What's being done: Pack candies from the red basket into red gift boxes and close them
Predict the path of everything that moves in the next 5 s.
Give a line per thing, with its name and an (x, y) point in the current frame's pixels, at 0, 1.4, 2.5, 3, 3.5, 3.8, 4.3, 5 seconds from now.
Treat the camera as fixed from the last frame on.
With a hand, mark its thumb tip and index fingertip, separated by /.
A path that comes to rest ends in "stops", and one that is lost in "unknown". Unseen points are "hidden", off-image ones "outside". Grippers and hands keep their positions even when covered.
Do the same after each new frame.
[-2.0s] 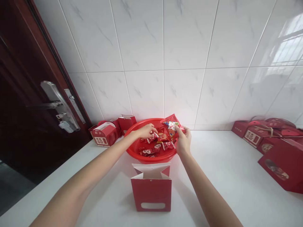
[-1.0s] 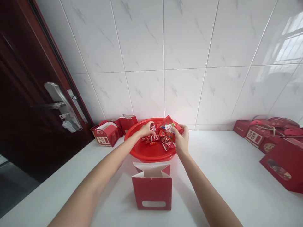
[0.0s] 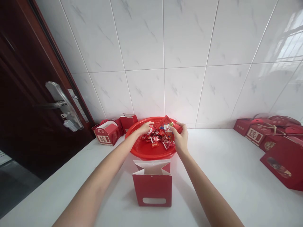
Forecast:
handful of red wrapped candies: (150, 131) hidden (153, 138) (153, 136) (152, 135) (152, 135) (150, 130) (148, 134)

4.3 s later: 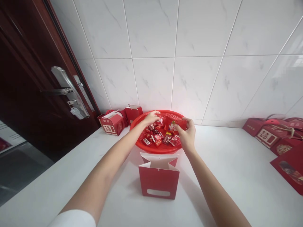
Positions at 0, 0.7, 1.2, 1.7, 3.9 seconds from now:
handful of red wrapped candies: (154, 123) (152, 127) (150, 128) (148, 135) hidden
left hand: (162, 117)/(161, 116) (159, 127)/(158, 125) (153, 129)/(151, 127) (155, 133)/(153, 132) unknown

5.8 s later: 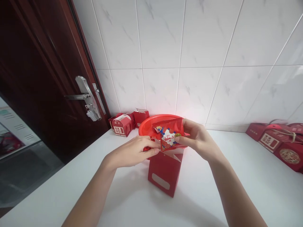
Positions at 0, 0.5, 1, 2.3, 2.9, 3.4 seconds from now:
large red snack packet: (169, 135) (165, 138) (167, 137) (168, 144) hidden hidden
left hand: (160, 148)/(155, 159) (161, 149)/(159, 156) (164, 157)/(157, 150) (158, 153)/(161, 146) (153, 151)/(161, 147) (158, 150)/(162, 149)
right hand: (173, 137)/(173, 131) (172, 141)/(170, 137) (171, 140)/(178, 138) (176, 143)/(167, 141) (172, 149)/(174, 158) (159, 156)/(175, 164)

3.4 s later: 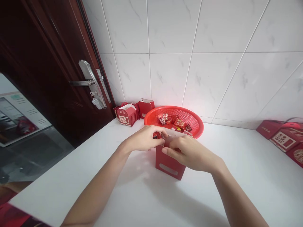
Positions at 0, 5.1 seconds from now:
red paper gift box with window: (170, 159) (181, 168)
left hand: (164, 141)/(168, 141) (172, 148)/(176, 150)

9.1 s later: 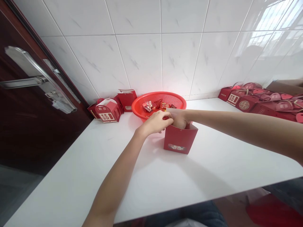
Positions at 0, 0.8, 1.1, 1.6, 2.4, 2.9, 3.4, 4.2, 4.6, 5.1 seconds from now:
red paper gift box with window: (180, 135) (181, 134) (182, 133) (182, 133) (182, 133) (182, 133) (181, 133) (181, 131) (180, 126) (181, 124)
large red snack packet: (177, 148) (179, 145) (179, 145) (179, 145) (179, 145) (179, 145) (179, 145) (179, 145) (181, 139) (182, 136)
handful of red wrapped candies: hidden hidden (159, 119) (176, 116) (172, 118) (178, 113) (177, 116) hidden hidden hidden
left hand: (170, 123)/(173, 125) (179, 120)/(178, 125) (168, 105)/(171, 104) (179, 106)/(183, 98) (177, 97)/(179, 98) (179, 99)/(179, 96) (173, 122)/(177, 116) (175, 122)/(176, 121) (173, 115)/(173, 116) (171, 110)/(168, 99)
right hand: (170, 138)/(163, 134) (186, 121)/(187, 128) (187, 111)/(182, 114) (181, 109)/(178, 114) (179, 112)/(181, 118) (184, 109)/(182, 115) (183, 113)/(179, 117) (188, 107)/(182, 108) (186, 115)/(176, 110) (185, 109)/(183, 111)

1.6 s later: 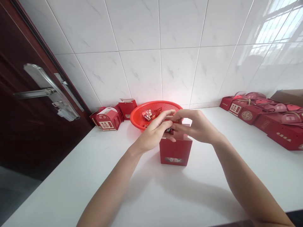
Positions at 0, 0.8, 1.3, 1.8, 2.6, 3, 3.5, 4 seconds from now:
red paper gift box with window: (175, 148) (175, 148) (175, 148) (175, 147) (175, 145) (174, 139) (176, 137) (177, 133)
large red snack packet: (174, 160) (174, 160) (174, 160) (174, 160) (174, 160) (177, 152) (177, 149) (177, 145)
left hand: (172, 120)/(178, 111) (168, 112)/(173, 111) (170, 114)/(173, 109) (167, 135)/(173, 128) (170, 135)/(172, 133) (168, 128)/(169, 128) (167, 122)/(165, 110) (170, 118)/(169, 116)
right hand: (173, 124)/(171, 129) (170, 127)/(173, 132) (176, 124)/(173, 130) (178, 126)/(174, 130) (182, 121)/(177, 120) (181, 128)/(173, 121) (180, 122)/(179, 123) (181, 115)/(181, 117)

